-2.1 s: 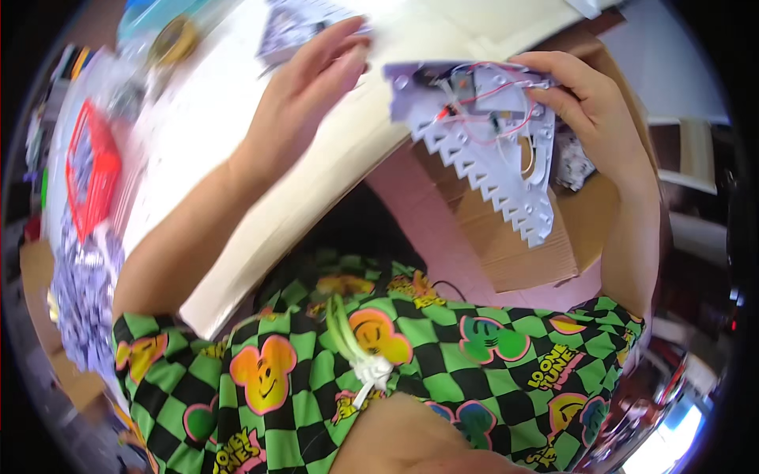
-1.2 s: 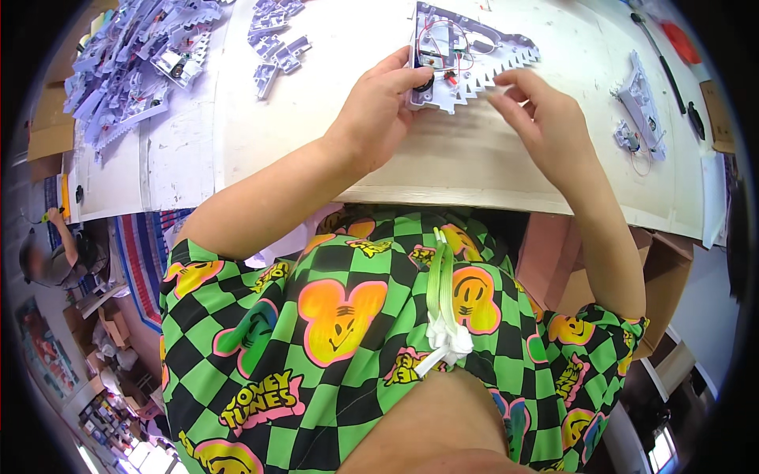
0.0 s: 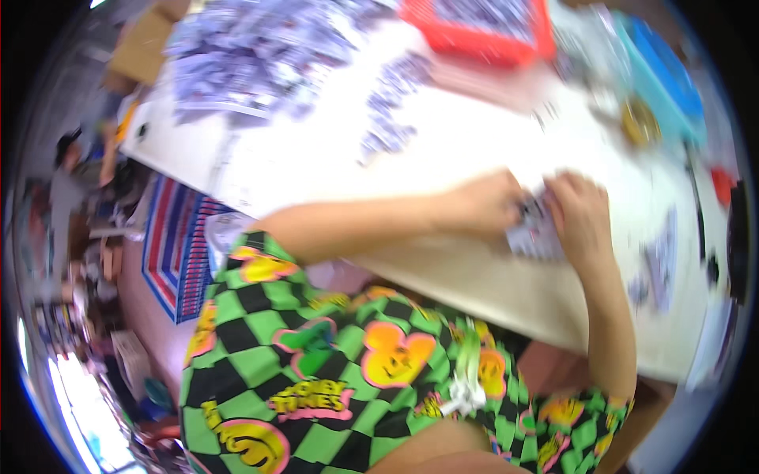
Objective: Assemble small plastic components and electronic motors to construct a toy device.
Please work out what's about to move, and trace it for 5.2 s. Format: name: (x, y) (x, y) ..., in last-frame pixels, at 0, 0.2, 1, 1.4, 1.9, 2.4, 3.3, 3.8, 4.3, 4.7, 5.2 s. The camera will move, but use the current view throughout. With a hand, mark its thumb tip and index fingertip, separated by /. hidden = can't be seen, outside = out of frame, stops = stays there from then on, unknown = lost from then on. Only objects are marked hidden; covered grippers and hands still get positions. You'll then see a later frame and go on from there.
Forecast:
serrated lavender toy shell with wiring: (536, 231) (539, 247) (549, 238) stops
small motor with blue cap: (542, 199) (543, 195) (545, 178) (533, 162) (525, 175) (517, 183) (525, 183) (534, 185) (538, 188) stops
left hand: (512, 217)/(534, 203) (507, 225)/(525, 206) (547, 206)/(557, 173) (535, 173)/(544, 158) (525, 180)/(537, 166) (519, 169)/(531, 174) (531, 175)/(534, 173) (538, 179)/(545, 175) (536, 178)/(547, 175) (539, 179)/(553, 179) (537, 194)/(549, 185)
right hand: (551, 201)/(549, 179) (548, 209)/(550, 205) (571, 191)/(571, 182) (570, 197)/(574, 182) (566, 197)/(557, 189) (555, 196)/(543, 205) (565, 198)/(560, 194) (550, 203)/(548, 190) (543, 206)/(558, 179) (551, 199)/(559, 179) (557, 193)/(550, 182)

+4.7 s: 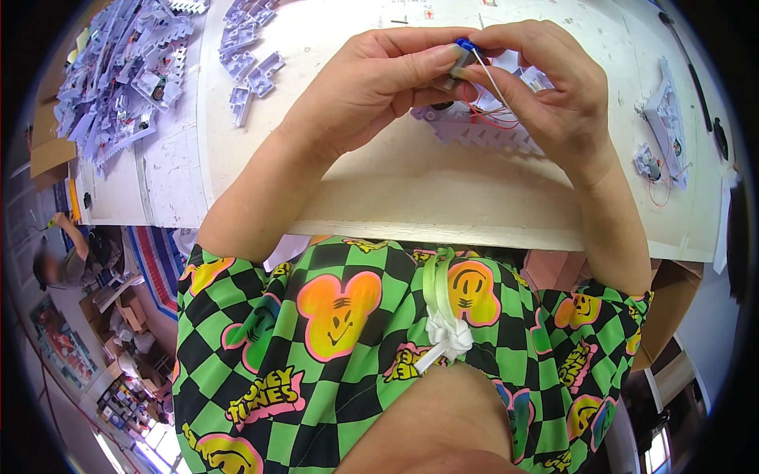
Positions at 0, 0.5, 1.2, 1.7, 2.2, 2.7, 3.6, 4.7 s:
small motor with blue cap: (460, 59) (463, 65) (465, 66) (460, 58) (483, 81) (419, 99) (463, 87) (456, 92)
small lavender gearbox base: (263, 73) (263, 73) (263, 73) (263, 73) (263, 73) (274, 54) (433, 97) (441, 102)
left hand: (445, 47)/(479, 42) (454, 67)/(479, 51) (459, 72)/(478, 56) (442, 47)/(474, 47) (468, 90)/(463, 29) (293, 53)/(274, 20) (425, 121)/(429, 82) (435, 121)/(456, 90)
right hand: (484, 68)/(481, 39) (493, 58)/(479, 48) (486, 57)/(485, 56) (520, 59)/(498, 32) (501, 94)/(480, 63) (435, 107)/(433, 86) (478, 98)/(476, 82) (499, 108)/(491, 97)

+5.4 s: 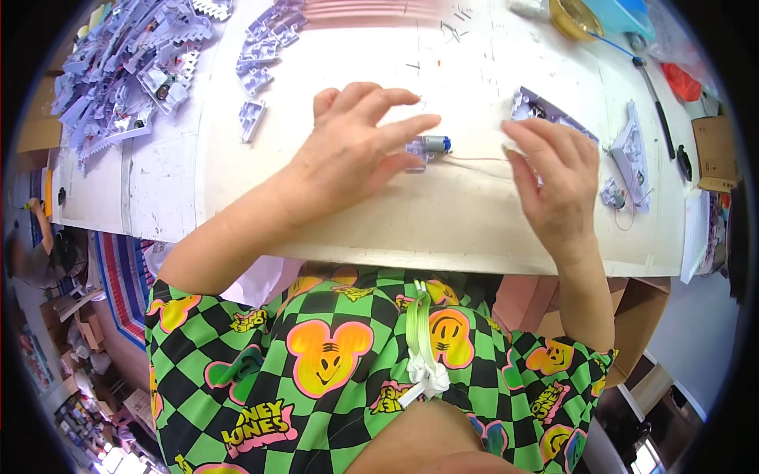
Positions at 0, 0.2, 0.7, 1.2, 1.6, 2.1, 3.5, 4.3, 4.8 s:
small lavender gearbox base: (415, 155) (406, 160) (406, 160) (406, 160) (445, 132) hidden (433, 145) (445, 150) (445, 150)
tiny metal axle pin: hidden hidden (405, 81) (466, 123) (455, 120) (451, 122) hidden hidden hidden
small white plastic gear: hidden hidden hidden hidden hidden hidden hidden (515, 24) (512, 97)
left hand: (404, 152)/(435, 119) (376, 65)/(392, 43) (395, 80)/(397, 73) (456, 132)/(456, 130) (440, 151)/(434, 107) unknown
right hand: (520, 153)/(514, 129) (556, 111)/(554, 91) (503, 115)/(498, 102) (480, 130)/(476, 117) (469, 123)/(464, 115) (468, 125)/(467, 118) (458, 166)/(449, 138) (533, 140)/(537, 107) (529, 117)/(535, 92)

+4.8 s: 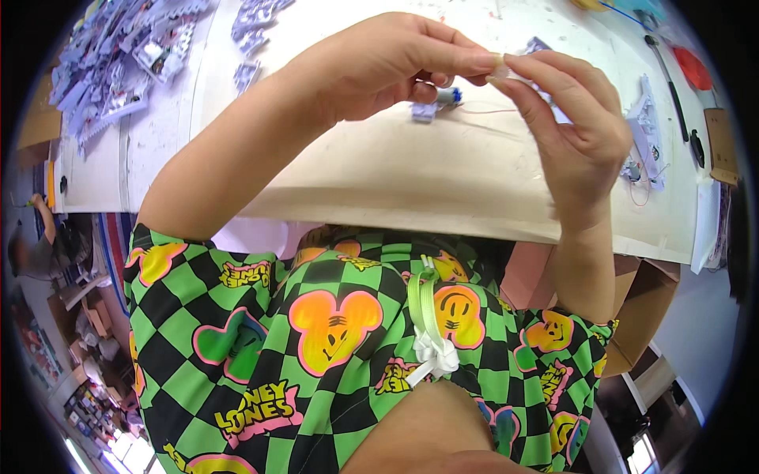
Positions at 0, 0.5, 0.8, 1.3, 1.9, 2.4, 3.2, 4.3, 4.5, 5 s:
small lavender gearbox base: (423, 109) (423, 109) (445, 84) (440, 87) (429, 105) (410, 119) (454, 85) (446, 90) (445, 93) (452, 88)
small white plastic gear: (499, 70) (475, 84) (465, 80) (456, 84) (459, 89) stops
thin blue-handled brush: (625, 15) (625, 15) (625, 15) (625, 15) (625, 15) (617, 0) (479, 81) (489, 104) (494, 104) (576, 62)
left hand: (488, 63)/(486, 74) (441, 98)/(447, 53) (449, 99)/(448, 64) (449, 103)/(449, 71) (412, 130)/(420, 94) (390, 148)/(399, 109) (456, 103)/(453, 69) (460, 113)/(454, 79) (455, 113)/(449, 80) (447, 109)/(448, 77)
right hand: (513, 85)/(516, 61) (487, 90)/(487, 71) (478, 86)/(474, 67) (479, 85)/(469, 67) (626, 47)/(640, 56) (633, 6)/(630, 7) (613, 122)/(601, 97) (580, 139)/(572, 122) (572, 129)/(559, 111) (672, 118)/(655, 90)

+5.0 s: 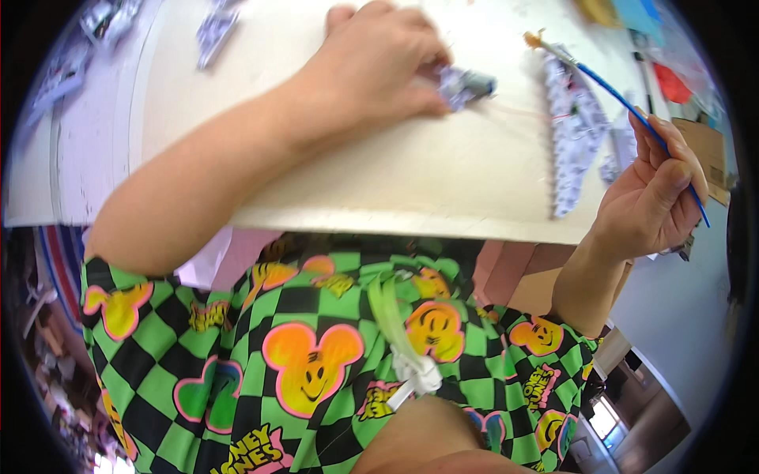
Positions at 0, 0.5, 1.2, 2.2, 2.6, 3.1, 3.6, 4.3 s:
small lavender gearbox base: (453, 88) (431, 124) (399, 179) (399, 179) (399, 179) (399, 179) (399, 179) (388, 173)
thin blue-handled brush: (617, 97) (646, 38) (628, 56) (628, 56) (628, 56) hidden hidden hidden
small lavender gearbox cover: hidden hidden hidden hidden outside (464, 128) (437, 142) (421, 149)
right hand: (685, 167)/(674, 134) (668, 49)/(662, 46) (631, 118)/(627, 111) (491, 144)/(495, 135) (527, 114)/(565, 91) (489, 152)/(515, 130) (466, 157)/(471, 131) (452, 154)/(452, 131)

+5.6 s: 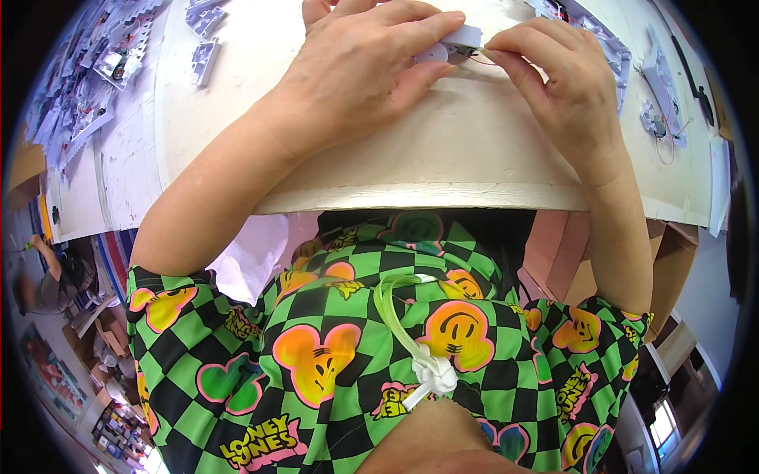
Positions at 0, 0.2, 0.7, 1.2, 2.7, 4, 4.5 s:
left hand: (430, 72)/(451, 19) (431, 71)/(454, 19) (441, 70)/(458, 19) (443, 72)/(462, 20) (423, 70)/(453, 4) (434, 92)/(440, 19) (428, 78)/(430, 3)
right hand: (502, 55)/(499, 46) (486, 43)/(474, 21) (492, 52)/(479, 31) (517, 68)/(510, 53) (481, 56)/(473, 17) (480, 53)/(466, 23) (489, 46)/(479, 18)

